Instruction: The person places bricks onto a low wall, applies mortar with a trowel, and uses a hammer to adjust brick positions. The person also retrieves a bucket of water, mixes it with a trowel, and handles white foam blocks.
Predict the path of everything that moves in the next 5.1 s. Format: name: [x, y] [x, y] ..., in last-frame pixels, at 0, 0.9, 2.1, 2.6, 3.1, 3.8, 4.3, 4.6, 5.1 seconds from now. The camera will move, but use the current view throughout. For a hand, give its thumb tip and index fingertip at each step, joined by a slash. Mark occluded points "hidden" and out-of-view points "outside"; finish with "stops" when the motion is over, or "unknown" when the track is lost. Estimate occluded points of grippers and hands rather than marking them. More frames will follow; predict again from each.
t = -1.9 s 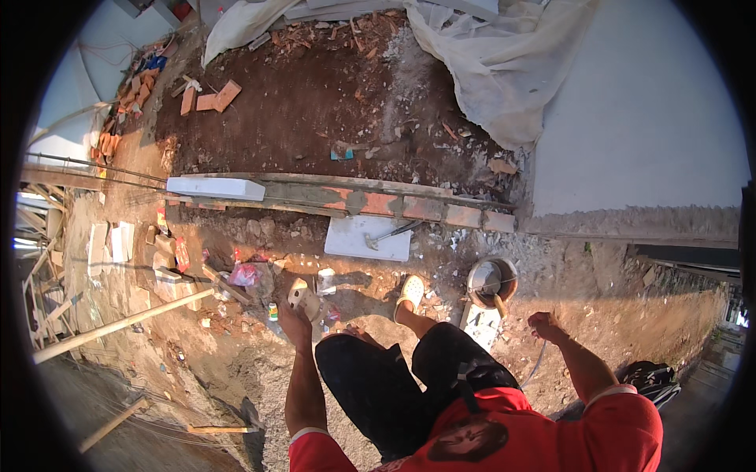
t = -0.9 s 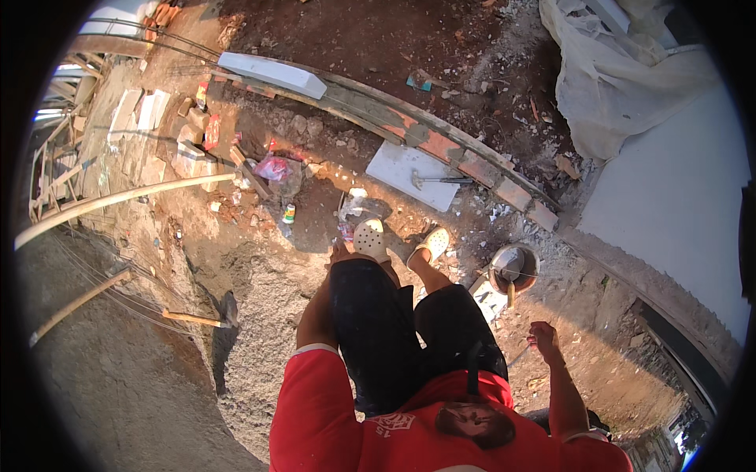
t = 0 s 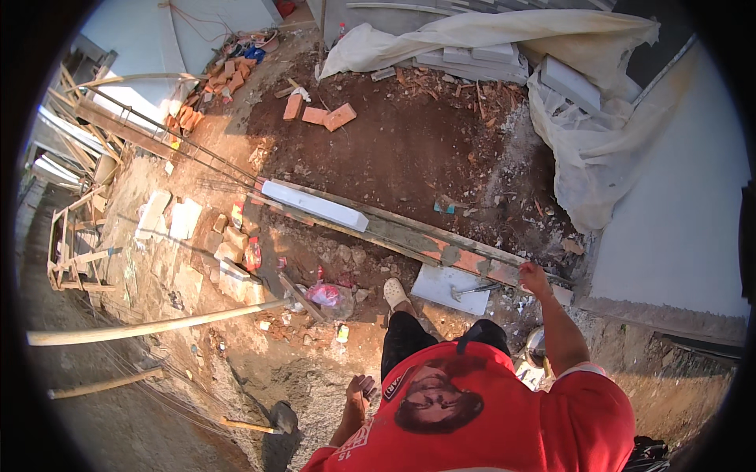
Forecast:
small square white block: [571, 85] [571, 85] [477, 84] [357, 84] [295, 73] [303, 73] stops
large white plastic sheet: [472, 33] [472, 33] [433, 36] [400, 55] [400, 55] [424, 74] [437, 87] [445, 107] [451, 113]
left hand: [352, 375]/[362, 375] [378, 86]/[380, 97] [415, 28]/[419, 40] [337, 75]/[340, 85] [290, 75]/[287, 88] [377, 79]/[374, 74] [376, 72]/[373, 59] [374, 77]/[372, 75] [406, 45]/[402, 36]
right hand: [518, 272]/[516, 270] [508, 86]/[510, 93] [476, 56]/[478, 67] [368, 69]/[375, 82] [392, 55]/[392, 38] [394, 72]/[395, 70] [424, 61]/[422, 61] [422, 69]/[424, 63] [439, 56]/[444, 55]

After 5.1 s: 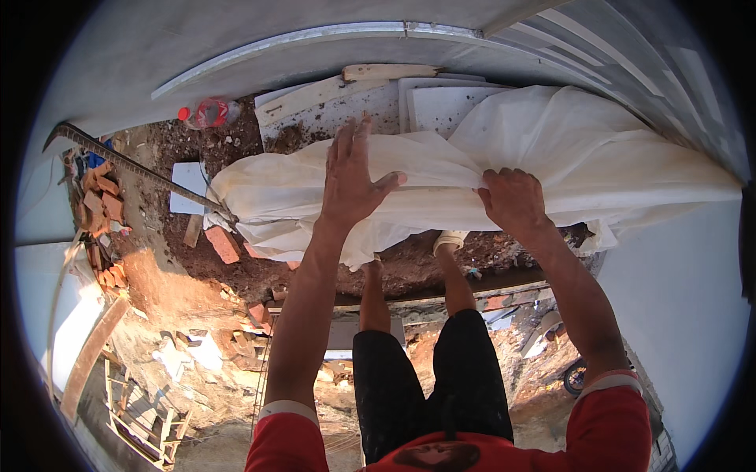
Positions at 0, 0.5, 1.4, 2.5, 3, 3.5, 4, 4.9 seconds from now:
large white plastic sheet: [467, 183] [517, 212] [475, 218] stops
long white block with dirt specks: [446, 109] [446, 109] [540, 137] [176, 279] [177, 204] [187, 196] stops
long white block with orange streaks: [405, 104] [405, 104] [405, 104] [405, 104] [405, 104] [497, 138] [504, 134] [541, 229]
left hand: [400, 176]/[369, 128] [514, 241]/[505, 208] [531, 169]/[506, 160] [167, 315]/[175, 304] [177, 225]/[185, 217] [199, 220]/[207, 220] [438, 144]/[414, 143] [372, 185]/[384, 185]
right hand: [483, 192]/[493, 182] [529, 167]/[533, 157] [593, 157]/[598, 150] [485, 194]/[485, 174] [524, 121]/[546, 113] [551, 158]/[549, 157] [547, 162]/[528, 153] [587, 205]/[570, 198]

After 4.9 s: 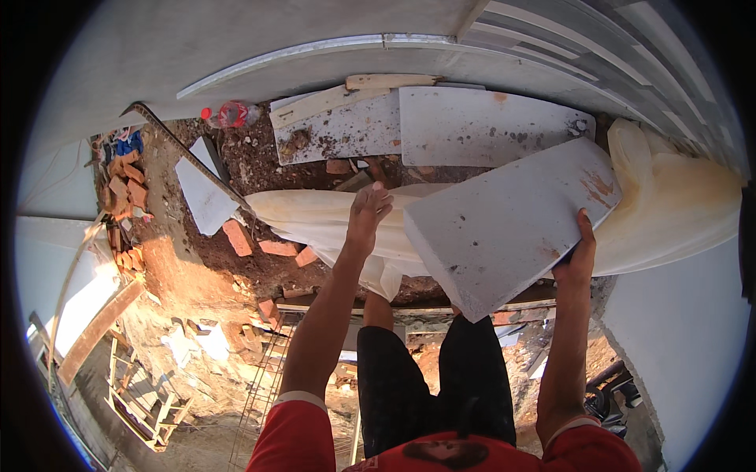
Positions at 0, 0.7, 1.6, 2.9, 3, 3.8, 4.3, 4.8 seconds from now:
long white block with orange streaks: [514, 224] [518, 227] [559, 352] [520, 411] [497, 413] [426, 431] [439, 396] [443, 403]
long white block with gray spots and an orange dot: [490, 127] [493, 134] [574, 187] [511, 160] [514, 161] hidden [548, 449] [519, 438]
left hand: [370, 186]/[384, 188] [428, 155]/[414, 150] [378, 251]/[323, 231] [506, 97]/[460, 51] [517, 99]/[474, 50] unknown
right hand: [581, 210]/[567, 204] [595, 225]/[575, 215] [647, 298]/[605, 265] [510, 437]/[508, 415] [487, 446]/[485, 427] [400, 461]/[407, 454] [413, 417]/[420, 409] [421, 419]/[430, 414]

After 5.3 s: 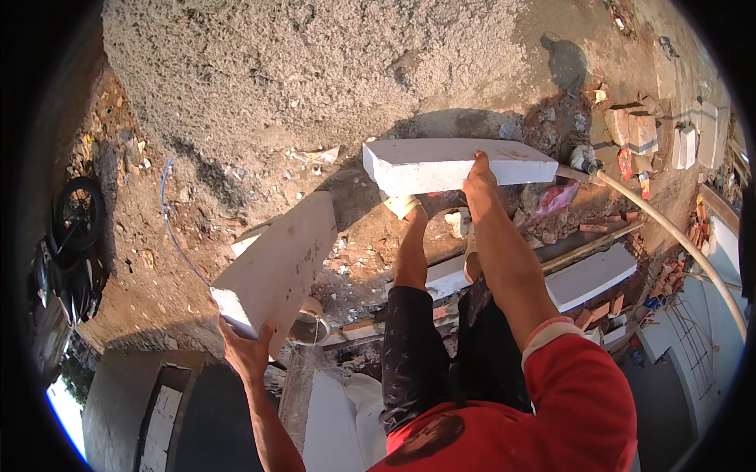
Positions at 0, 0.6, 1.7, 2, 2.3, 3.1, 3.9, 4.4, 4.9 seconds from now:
long white block with orange streaks: [458, 165] [440, 119] [498, 102] stops
long white block with gray spots and an orange dot: [278, 269] [278, 261] [454, 211] [453, 166] [446, 150] [445, 164] [429, 184] stops
left hand: [270, 326]/[221, 315] [252, 316]/[206, 304] [367, 291]/[301, 222] [368, 210]/[328, 165] [351, 166]/[332, 135] [368, 143]/[350, 112] [382, 171]/[411, 165] [395, 172]/[409, 168] [552, 251]/[564, 246]
right hand: [475, 150]/[473, 165] [406, 128]/[433, 131] [459, 201]/[432, 182] [472, 168]/[462, 158] [449, 161]/[447, 150] [482, 231]/[490, 225] [480, 240]/[485, 239] [470, 232]/[478, 228] [496, 266]/[504, 263]

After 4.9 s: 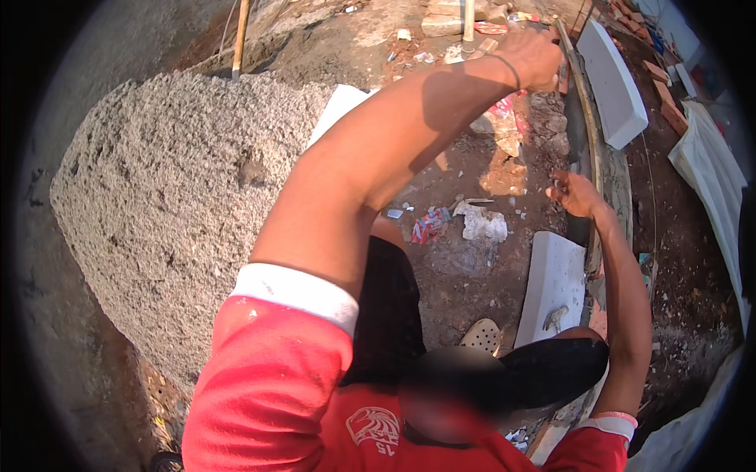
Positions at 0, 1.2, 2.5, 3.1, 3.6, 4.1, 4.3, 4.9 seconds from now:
left hand: [504, 75]/[501, 60] [359, 182]/[379, 160] [513, 203]/[519, 196] [503, 202]/[505, 193] [516, 219]/[516, 210] [517, 216]/[517, 206] [519, 213]/[520, 204] [515, 207]/[514, 201]
right hand: [548, 190]/[553, 179] [527, 178]/[533, 183] [500, 405]/[513, 404] [547, 356]/[555, 355] [527, 381]/[532, 377] [530, 375]/[536, 370] [535, 371]/[542, 365] [582, 340]/[587, 333]

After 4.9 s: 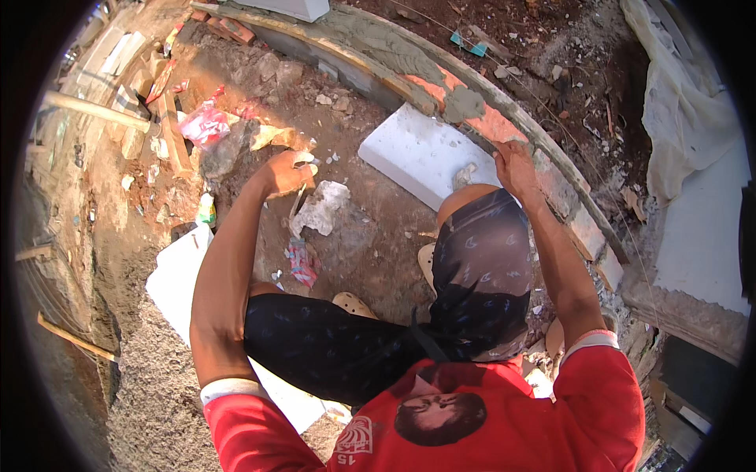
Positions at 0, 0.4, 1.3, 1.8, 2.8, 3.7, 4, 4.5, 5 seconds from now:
left hand: [316, 171]/[313, 164] [320, 169]/[316, 159] [315, 167]/[307, 156] [299, 177]/[291, 165] [301, 179]/[291, 166] [308, 176]/[298, 164] stops
right hand: [500, 155]/[497, 145] [449, 121]/[461, 125] [433, 153]/[429, 133] [403, 144]/[400, 128] [399, 133]/[396, 116] stops

